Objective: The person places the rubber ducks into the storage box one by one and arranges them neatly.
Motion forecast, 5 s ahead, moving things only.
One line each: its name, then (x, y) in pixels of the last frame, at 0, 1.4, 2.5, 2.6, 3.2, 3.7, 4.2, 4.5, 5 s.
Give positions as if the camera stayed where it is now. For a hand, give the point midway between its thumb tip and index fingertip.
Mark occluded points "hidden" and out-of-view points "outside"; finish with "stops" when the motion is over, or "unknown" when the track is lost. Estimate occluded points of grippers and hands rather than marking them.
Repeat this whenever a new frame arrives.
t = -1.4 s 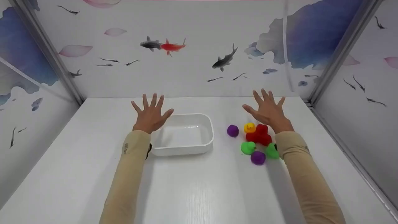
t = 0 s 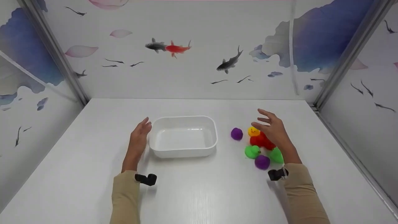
purple rubber duck: (236, 134) (236, 134) (235, 127) (234, 126) (227, 122) (210, 116) (192, 115) (181, 118) (170, 123)
left hand: (153, 121) (154, 131) stops
right hand: (257, 116) (241, 132) (238, 127) (238, 126) (230, 121) (212, 116) (194, 115) (183, 118) (172, 122)

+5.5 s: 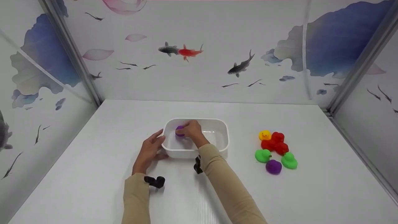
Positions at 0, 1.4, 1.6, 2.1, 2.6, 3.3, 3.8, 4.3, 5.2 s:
right hand: (182, 131) (204, 122) (215, 123) (238, 125) (261, 123) (271, 128) (271, 132) stops

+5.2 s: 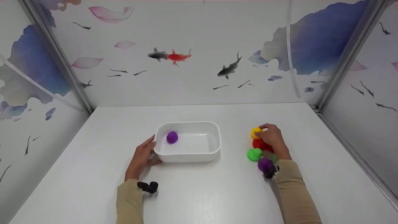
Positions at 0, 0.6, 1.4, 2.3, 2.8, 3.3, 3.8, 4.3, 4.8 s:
yellow rubber duck: (256, 133) (253, 123) (232, 116) (201, 119) (190, 126) (185, 133) (184, 137) stops
right hand: (260, 132) (257, 122) (237, 115) (205, 118) (194, 125) (188, 131) (186, 136) (187, 134) (198, 129)

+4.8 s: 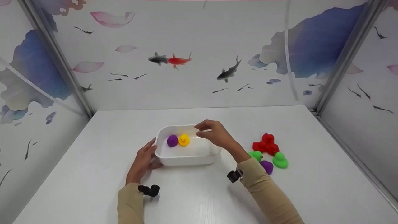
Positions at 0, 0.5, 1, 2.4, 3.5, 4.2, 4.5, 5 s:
red rubber duck: (268, 138) (268, 138) (268, 138) (268, 138) (268, 138) (268, 131) (264, 126) (255, 125)
right hand: (199, 132) (228, 124) (251, 118) (272, 133) (271, 137) (271, 130) (267, 125) (259, 125)

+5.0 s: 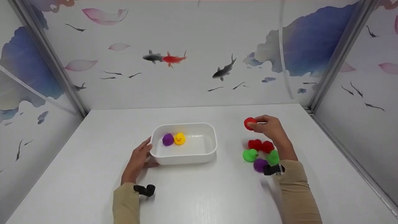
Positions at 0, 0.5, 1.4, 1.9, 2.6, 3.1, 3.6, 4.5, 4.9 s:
red rubber duck: (250, 123) (240, 124) (213, 124) (201, 127) (192, 133) (193, 137) stops
right hand: (254, 123) (243, 124) (215, 122) (204, 126) (194, 132) (195, 135) (193, 138) (197, 135) (208, 135)

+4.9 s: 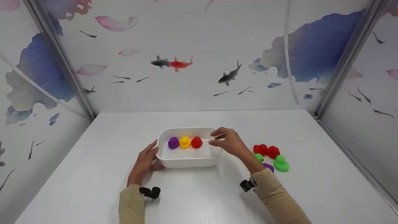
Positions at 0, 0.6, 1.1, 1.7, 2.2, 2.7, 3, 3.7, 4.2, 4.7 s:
red rubber duck: (260, 149) (260, 149) (260, 149) (260, 149) (260, 149) (260, 149) (260, 149) (265, 141) (265, 132) (254, 128)
right hand: (213, 139) (239, 129) (259, 130) (269, 138) (266, 145) (266, 147) (265, 148) (266, 139) (265, 129) (255, 126)

